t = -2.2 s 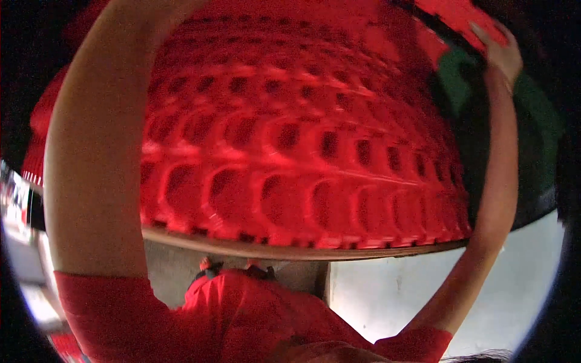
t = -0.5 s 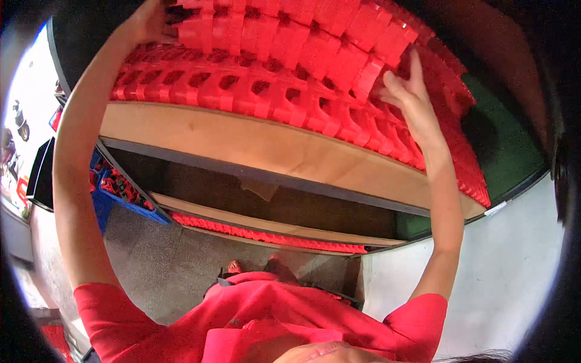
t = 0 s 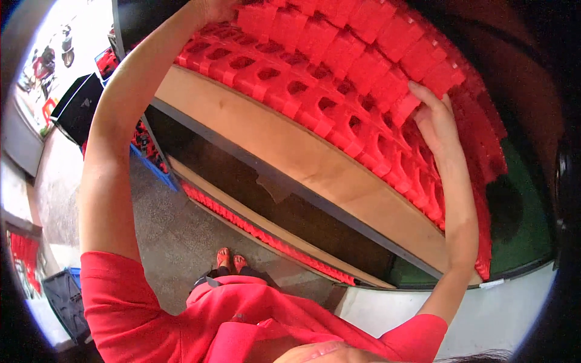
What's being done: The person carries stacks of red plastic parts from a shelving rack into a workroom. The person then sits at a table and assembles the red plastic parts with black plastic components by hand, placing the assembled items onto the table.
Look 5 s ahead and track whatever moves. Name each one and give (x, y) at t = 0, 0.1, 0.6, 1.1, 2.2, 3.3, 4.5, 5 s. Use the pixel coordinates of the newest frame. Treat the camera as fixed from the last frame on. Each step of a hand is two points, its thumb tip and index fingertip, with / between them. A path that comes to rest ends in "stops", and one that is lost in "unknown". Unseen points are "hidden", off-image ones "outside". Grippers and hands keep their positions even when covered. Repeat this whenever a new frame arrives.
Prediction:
large stack of red plastic shells: (350, 50) (355, 50) (205, 2) (67, 223) (19, 240) hidden hidden hidden
left hand: outside outside (87, 47)/(104, 11) (52, 289)/(49, 267) unknown
right hand: (417, 85)/(417, 65) (415, 88)/(417, 68) (413, 68)/(417, 48) (74, 215)/(66, 195) unknown

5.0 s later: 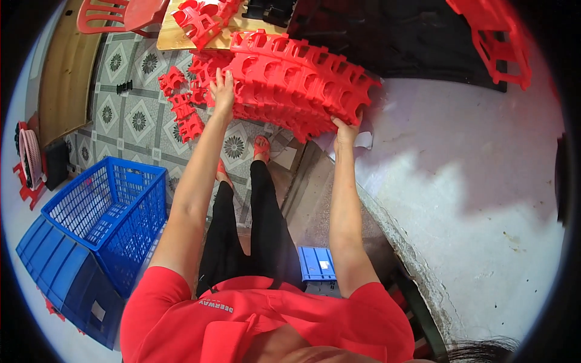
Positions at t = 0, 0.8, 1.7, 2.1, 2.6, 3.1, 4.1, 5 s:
left hand: (229, 70)/(215, 69) (293, 88)/(282, 89) (199, 212)/(200, 204) (187, 245)/(188, 240) (170, 240)/(171, 234) (184, 243)/(185, 240) (124, 161)/(125, 158) (94, 70)/(99, 68)
right hand: (330, 118)/(357, 103) (363, 101)/(358, 99) (374, 67)/(367, 70) (340, 107)/(341, 111) (265, 203)/(266, 190) (222, 178)/(223, 164) (246, 107)/(250, 99) (146, 203)/(155, 216)

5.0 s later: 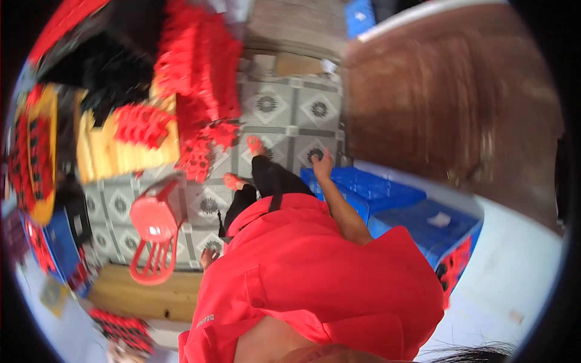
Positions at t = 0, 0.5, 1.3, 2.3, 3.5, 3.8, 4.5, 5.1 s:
brown wooden door: (436, 100) (436, 100) (456, 100) outside outside stops
red plastic chair: (156, 225) (156, 225) (156, 225) (156, 225) (156, 225) (156, 225) (147, 237) (138, 245)
left hand: (209, 247)/(208, 244) (185, 146)/(182, 139) (189, 171)/(189, 168) (190, 215)/(189, 215) (229, 226)/(227, 228) (188, 259)/(188, 269) (152, 274)/(151, 274) (129, 268)/(129, 288)
right hand: (312, 154)/(323, 145) (489, 194)/(483, 206) (483, 215)/(483, 195) outside (273, 106)/(277, 105) (249, 146)/(254, 146) (221, 185)/(224, 182) (108, 168)/(104, 156)

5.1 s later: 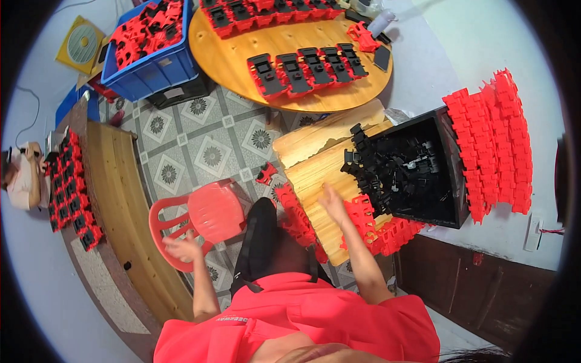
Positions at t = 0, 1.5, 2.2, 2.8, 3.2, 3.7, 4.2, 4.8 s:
red plastic chair: (204, 218) (178, 172) stops
red plastic shell: (363, 37) (358, 25) (235, 58) (235, 52) (245, 52) (242, 57) (234, 34) (234, 34)
black plastic chassis: hidden (246, 29) (211, 53) (209, 57) (204, 61) (208, 57) (253, 54) (247, 52)
left hand: (188, 232)/(163, 239) (272, 64)/(267, 42) (235, 84)/(214, 67) (221, 80)/(218, 74) (212, 81)/(209, 76) (221, 83)/(219, 73) (237, 66)/(227, 53) (214, 51)/(226, 61)
right hand: (318, 199)/(324, 185) (365, 45)/(383, 42) (356, 40)/(358, 32) (239, 64)/(243, 47) (255, 55)/(258, 47) (259, 56)/(261, 52) (256, 50)/(250, 50) (255, 67)/(250, 54)

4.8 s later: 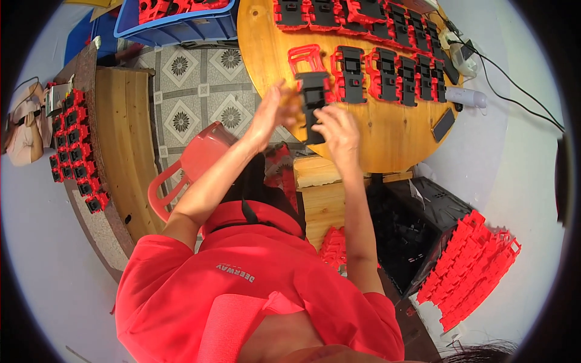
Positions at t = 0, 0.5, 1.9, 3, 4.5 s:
red plastic shell: (308, 62) (302, 78) (308, 68) (323, 69) hidden
black plastic chassis: (315, 107) (314, 77) (318, 70) (333, 69) hidden
left hand: (275, 85)/(286, 83) (279, 59)/(278, 59) (319, 68)/(295, 51) (321, 90)/(289, 63) (212, 169)/(202, 156)
right hand: (316, 127)/(318, 112) (320, 93)/(321, 80) (349, 88)/(361, 88) (355, 104)/(358, 106) (290, 232)/(292, 227)

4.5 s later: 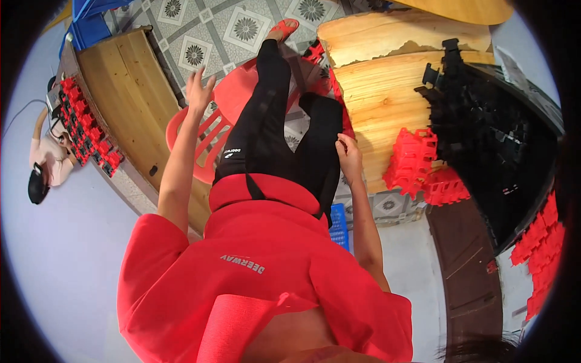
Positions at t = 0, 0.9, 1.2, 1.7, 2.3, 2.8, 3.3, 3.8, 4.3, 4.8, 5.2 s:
small stack of red plastic shells: (410, 162) (410, 162) (410, 162) (410, 162) (384, 141) (397, 80) stops
red plastic shell: hidden hidden hidden hidden hidden (398, 142) (337, 80) (339, 76) (354, 101) (348, 115) (332, 95)
black plastic chassis: hidden hidden hidden hidden hidden hidden hidden (444, 123) (367, 121) (361, 124) (337, 101)
left hand: (212, 79)/(198, 70) (234, 72)/(236, 75) (251, 62)/(254, 63) (277, 43)/(279, 39) (349, 149)/(372, 150) (383, 106)/(401, 90) (328, 82)/(348, 62) (332, 62)/(348, 50) (354, 98)/(363, 71) (353, 116)/(371, 87) (345, 94)/(362, 69)
right hand: (338, 140)/(340, 134) (313, 91)/(316, 85) (309, 72)/(312, 67) (369, 151)/(377, 169) (363, 159)/(373, 159) (378, 140)/(385, 140) (435, 118)/(441, 116) (459, 126)/(459, 126) (356, 131)/(365, 135) (346, 130)/(355, 136) (360, 96)/(366, 90)

